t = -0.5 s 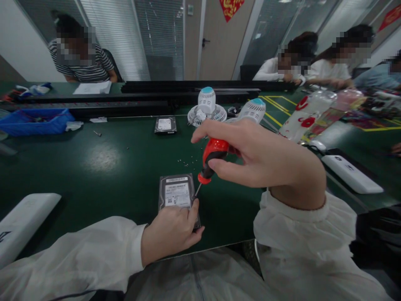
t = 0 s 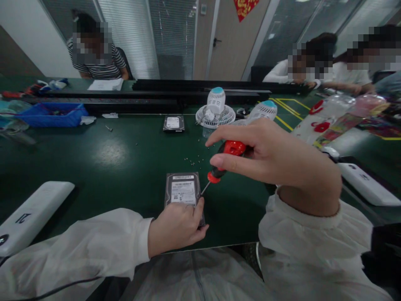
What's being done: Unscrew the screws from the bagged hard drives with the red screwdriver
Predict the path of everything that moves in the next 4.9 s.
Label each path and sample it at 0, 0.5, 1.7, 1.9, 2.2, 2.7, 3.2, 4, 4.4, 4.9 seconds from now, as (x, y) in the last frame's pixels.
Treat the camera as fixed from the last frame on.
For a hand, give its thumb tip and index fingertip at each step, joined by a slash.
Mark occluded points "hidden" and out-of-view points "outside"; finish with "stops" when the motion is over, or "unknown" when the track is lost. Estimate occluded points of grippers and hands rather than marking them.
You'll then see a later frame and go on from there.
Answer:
right hand: (212, 159)/(207, 150) (216, 157)/(202, 143) (214, 159)/(213, 145) (215, 160)/(212, 142) (216, 159)/(211, 141) (216, 161)/(210, 147) (212, 162)/(210, 147) (216, 159)/(204, 143) (213, 159)/(207, 139) (220, 157)/(208, 143)

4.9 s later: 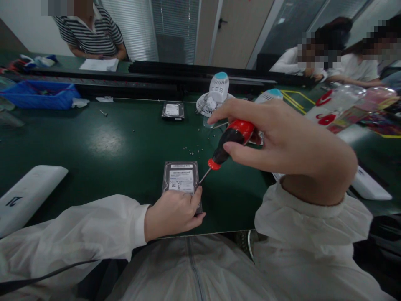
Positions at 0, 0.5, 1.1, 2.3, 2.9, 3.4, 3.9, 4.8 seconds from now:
right hand: (222, 143)/(210, 127) (215, 143)/(210, 128) (221, 146)/(204, 121) (223, 144)/(210, 128) (221, 137)/(209, 121) (218, 134)/(211, 125) (223, 139)/(210, 127) (220, 141)/(216, 130)

